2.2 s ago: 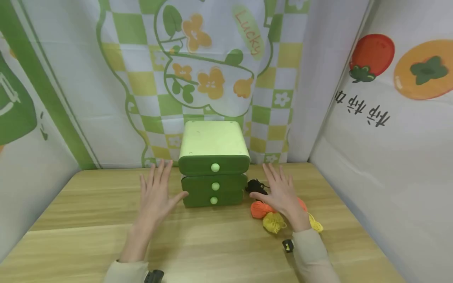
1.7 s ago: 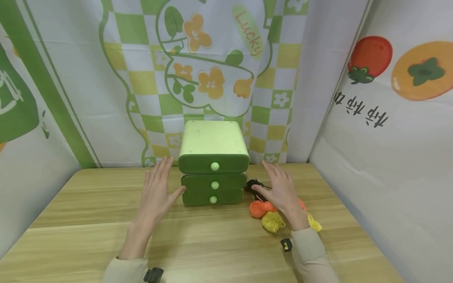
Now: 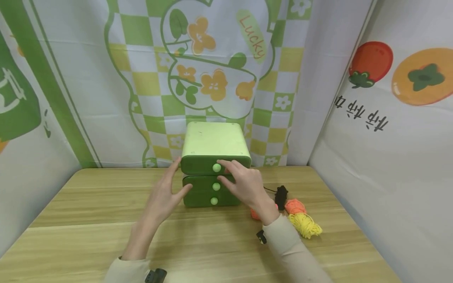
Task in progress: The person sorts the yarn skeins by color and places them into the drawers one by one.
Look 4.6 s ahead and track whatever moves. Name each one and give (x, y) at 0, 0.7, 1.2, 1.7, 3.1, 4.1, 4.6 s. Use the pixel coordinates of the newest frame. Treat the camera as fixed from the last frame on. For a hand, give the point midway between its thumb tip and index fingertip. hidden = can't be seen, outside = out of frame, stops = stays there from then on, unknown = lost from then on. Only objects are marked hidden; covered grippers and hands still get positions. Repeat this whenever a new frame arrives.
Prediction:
top green drawer with round knob: (216, 165) (216, 166) (217, 172) (218, 175) stops
right hand: (212, 169) (211, 170) (212, 177) (213, 180) (217, 182) (242, 171) (256, 163)

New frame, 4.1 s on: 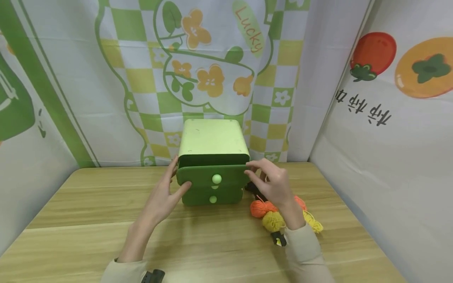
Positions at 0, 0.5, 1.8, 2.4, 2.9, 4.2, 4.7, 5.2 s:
larger black yarn skein: (254, 190) (254, 190) (254, 190) (256, 189) (255, 188) (260, 175) (259, 166) (256, 154)
right hand: (240, 169) (254, 160) (253, 180) (252, 187) (256, 192) (260, 174) (263, 167) (260, 157)

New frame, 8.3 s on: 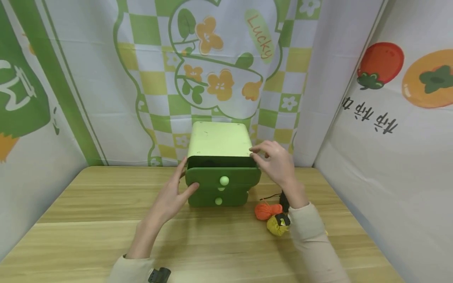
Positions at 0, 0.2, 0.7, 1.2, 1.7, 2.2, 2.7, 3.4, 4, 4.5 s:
smaller black yarn skein with loose strand: (284, 201) (284, 201) (284, 201) (284, 201) (284, 201) (284, 201) (285, 201) (285, 204) (287, 198) (285, 187)
right hand: (244, 154) (250, 155) (258, 160) (265, 168) (273, 183) (276, 190) (276, 196) (275, 197) (278, 192) (277, 181)

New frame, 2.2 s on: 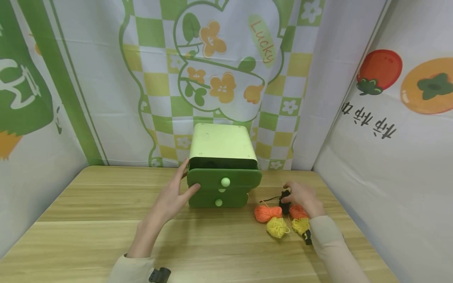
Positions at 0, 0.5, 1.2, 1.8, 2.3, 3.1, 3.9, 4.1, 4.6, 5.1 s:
smaller black yarn skein with loose strand: (285, 202) (286, 203) (286, 205) (288, 200) (286, 189) (278, 171) (265, 156) (261, 153) (248, 154) (245, 155)
right hand: (276, 192) (275, 198) (275, 200) (278, 194) (277, 183) (270, 168) (259, 154) (254, 153) (243, 155) (240, 156)

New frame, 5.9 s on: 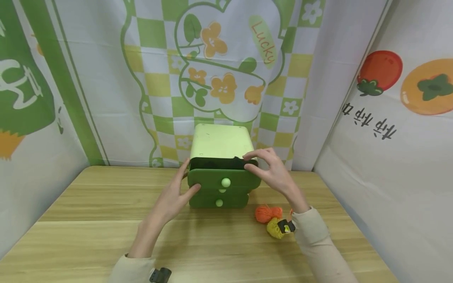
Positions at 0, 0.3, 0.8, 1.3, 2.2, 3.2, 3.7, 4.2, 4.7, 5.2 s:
top green drawer with round knob: (224, 178) (224, 178) (224, 178) (224, 178) (225, 179) (224, 175) (225, 172) (225, 170) stops
right hand: (238, 162) (234, 166) (233, 166) (235, 166) (221, 182) (217, 180) (217, 177) (218, 175) (218, 173) (219, 178)

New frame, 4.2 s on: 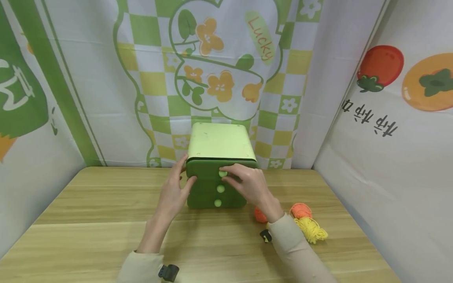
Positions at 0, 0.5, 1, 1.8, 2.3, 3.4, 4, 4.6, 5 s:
middle green drawer with round knob: (220, 187) (220, 187) (220, 187) (220, 187) (218, 187) (219, 193) (221, 197) (223, 200) (223, 200)
right hand: (215, 175) (215, 173) (216, 179) (215, 189) (215, 189) (217, 195) (216, 200) stops

